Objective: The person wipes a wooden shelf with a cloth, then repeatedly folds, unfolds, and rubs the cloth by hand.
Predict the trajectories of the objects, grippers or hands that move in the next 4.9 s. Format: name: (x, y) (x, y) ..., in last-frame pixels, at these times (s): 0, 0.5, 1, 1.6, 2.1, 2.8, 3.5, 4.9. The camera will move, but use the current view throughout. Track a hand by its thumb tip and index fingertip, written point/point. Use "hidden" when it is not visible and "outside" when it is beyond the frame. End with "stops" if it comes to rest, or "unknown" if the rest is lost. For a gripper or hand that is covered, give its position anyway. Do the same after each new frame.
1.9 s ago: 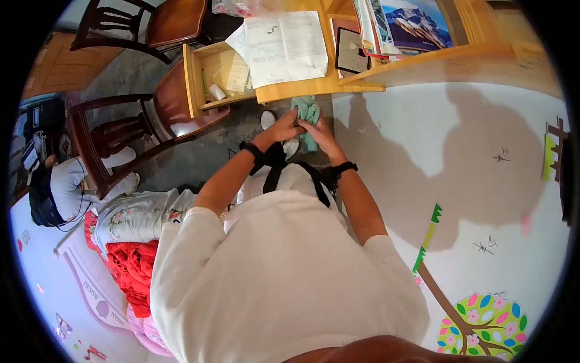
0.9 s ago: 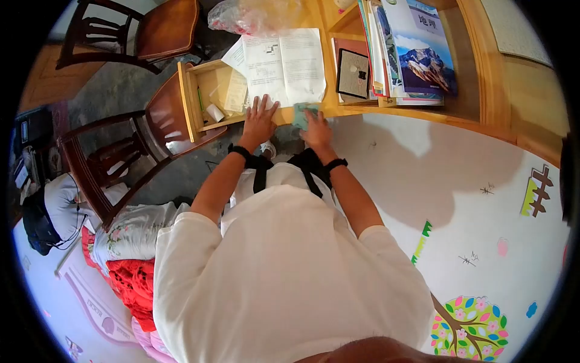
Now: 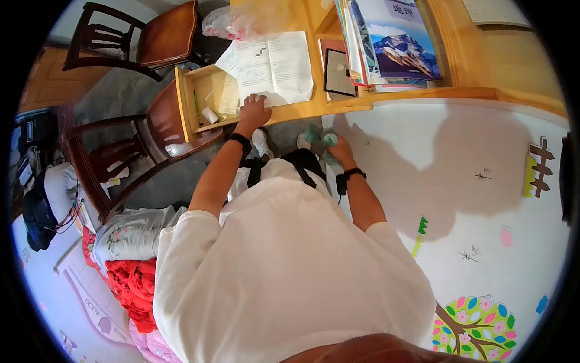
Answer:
green cleaning cloth: (319, 138) (375, 128) (429, 101) (378, 107) (417, 113) (437, 115) (420, 114) (322, 127)
left hand: (269, 111)/(265, 99) (364, 146)/(369, 130) (430, 126)/(434, 84) (387, 121)/(383, 90) (400, 117)/(400, 97) (414, 126)/(414, 92) (407, 114)/(402, 89) (302, 134)/(298, 124)
right hand: (328, 147)/(331, 136) (377, 134)/(391, 115) (433, 103)/(449, 103) (379, 111)/(369, 110) (406, 118)/(413, 112) (428, 127)/(440, 114) (431, 118)/(427, 109) (341, 123)/(340, 118)

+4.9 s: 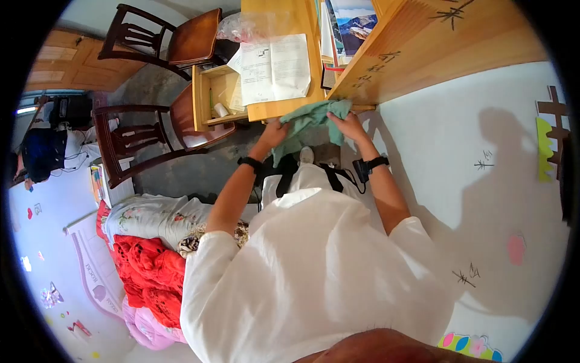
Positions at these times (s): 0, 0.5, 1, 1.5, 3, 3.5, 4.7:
green cleaning cloth: (311, 120) (308, 112) (329, 119) (416, 83) (420, 92) (420, 92) (311, 133)
left hand: (290, 125)/(288, 117) (276, 130)/(279, 116) (272, 136)/(275, 120) (362, 115)/(366, 98) (387, 85)/(384, 92) (393, 109)/(392, 96) (302, 131)/(300, 120)
right hand: (328, 114)/(331, 112) (328, 123)/(328, 124) (367, 114)/(360, 111) (422, 83)/(437, 68) (386, 108)/(412, 86) (403, 95)/(419, 82) (324, 133)/(322, 122)

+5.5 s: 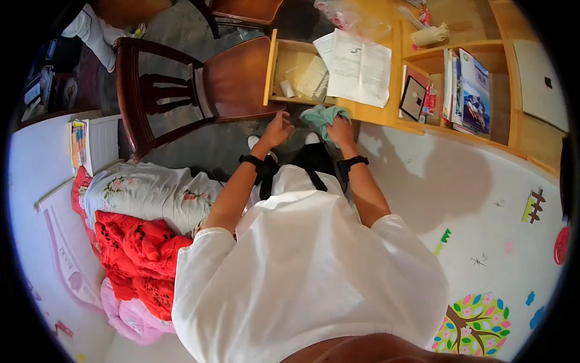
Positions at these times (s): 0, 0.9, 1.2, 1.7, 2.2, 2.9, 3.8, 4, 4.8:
green cleaning cloth: (323, 118) (265, 68) (266, 56) (257, 97) (125, 96) (120, 93) (127, 145) (136, 139) (130, 151)
left hand: (293, 128)/(288, 116) (267, 95)/(264, 86) (268, 72)/(267, 68) (248, 102)/(249, 104) (124, 113)/(118, 100) (115, 103)/(115, 91) (124, 164)/(122, 150) (133, 155)/(129, 141) (137, 169)/(135, 146)
right hand: (327, 125)/(334, 119) (265, 74)/(269, 66) (268, 57)/(270, 52) (260, 97)/(266, 93) (145, 107)/(146, 101) (120, 111)/(124, 104) (143, 167)/(146, 155) (147, 159)/(146, 151) (137, 164)/(135, 143)

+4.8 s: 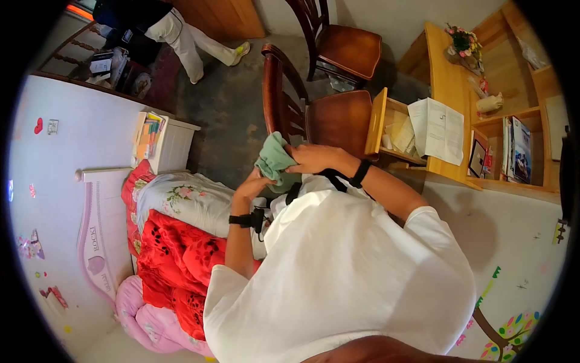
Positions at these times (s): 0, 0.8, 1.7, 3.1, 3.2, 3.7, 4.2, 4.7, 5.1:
green cleaning cloth: (275, 157) (270, 162) (289, 169) (387, 132) (387, 135) (390, 161) (374, 151) (374, 134) (382, 128)
left hand: (275, 178)/(272, 155) (267, 182)/(270, 167) (297, 188)/(288, 186) (379, 131)/(386, 122) (381, 134)/(386, 124) (383, 156)/(385, 152) (368, 147)/(366, 140) (371, 116)/(366, 115) (376, 125)/(378, 126)
right hand: (290, 171)/(286, 151) (287, 176)/(286, 162) (305, 172)/(298, 159) (397, 157)/(394, 155) (397, 159)/(395, 158) (396, 158)/(393, 155) (389, 157)/(388, 158) (385, 139)/(382, 143) (401, 115)/(393, 119)

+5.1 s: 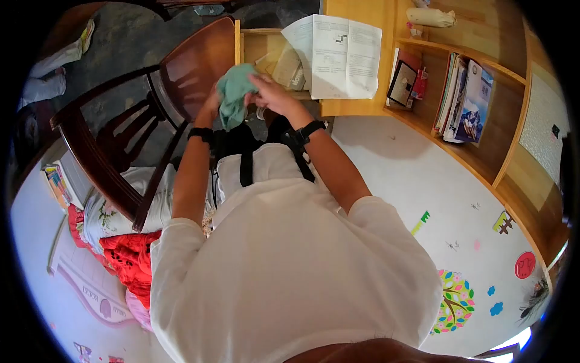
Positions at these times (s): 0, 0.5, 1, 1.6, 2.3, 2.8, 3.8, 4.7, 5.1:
green cleaning cloth: (235, 92) (239, 80) (238, 40) (244, 81) (238, 82) (232, 59) (226, 196) (119, 223) (97, 196)
left hand: (231, 81)/(237, 78) (247, 103)/(239, 69) (245, 50)/(246, 21) (243, 97)/(245, 71) (238, 93)/(227, 66) (233, 72)/(221, 48) (229, 209)/(219, 188) (124, 223)/(102, 215) (97, 194)/(80, 185)
right hand: (251, 75)/(242, 82) (254, 76)/(257, 78) (239, 38)/(252, 28) (244, 91)/(249, 85) (244, 95)/(246, 81) (232, 74)/(238, 58) (233, 199)/(226, 183) (142, 248)/(133, 225) (129, 235)/(117, 206)

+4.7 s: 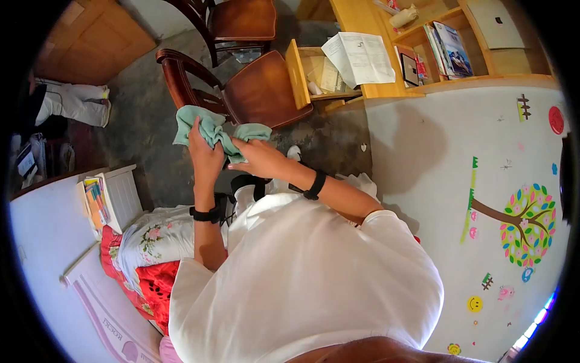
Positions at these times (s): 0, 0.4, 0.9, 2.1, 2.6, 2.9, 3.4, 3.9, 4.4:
green cleaning cloth: (214, 132) (193, 109) (211, 136) (177, 97) (175, 107) (171, 86) (196, 126) (228, 152) (298, 154)
left hand: (215, 141)/(199, 117) (188, 117)/(178, 94) (201, 150)/(190, 133) (170, 107)/(163, 79) (172, 117)/(172, 89) (169, 90)/(169, 71) (196, 139)/(192, 119) (226, 169)/(214, 158) (295, 162)/(299, 135)
right hand: (232, 169)/(230, 139) (212, 168)/(212, 124) (222, 169)/(228, 158) (219, 146)/(204, 120) (196, 133)/(188, 110) (192, 108)/(183, 92) (224, 131)/(204, 122) (254, 169)/(237, 158) (313, 161)/(304, 153)

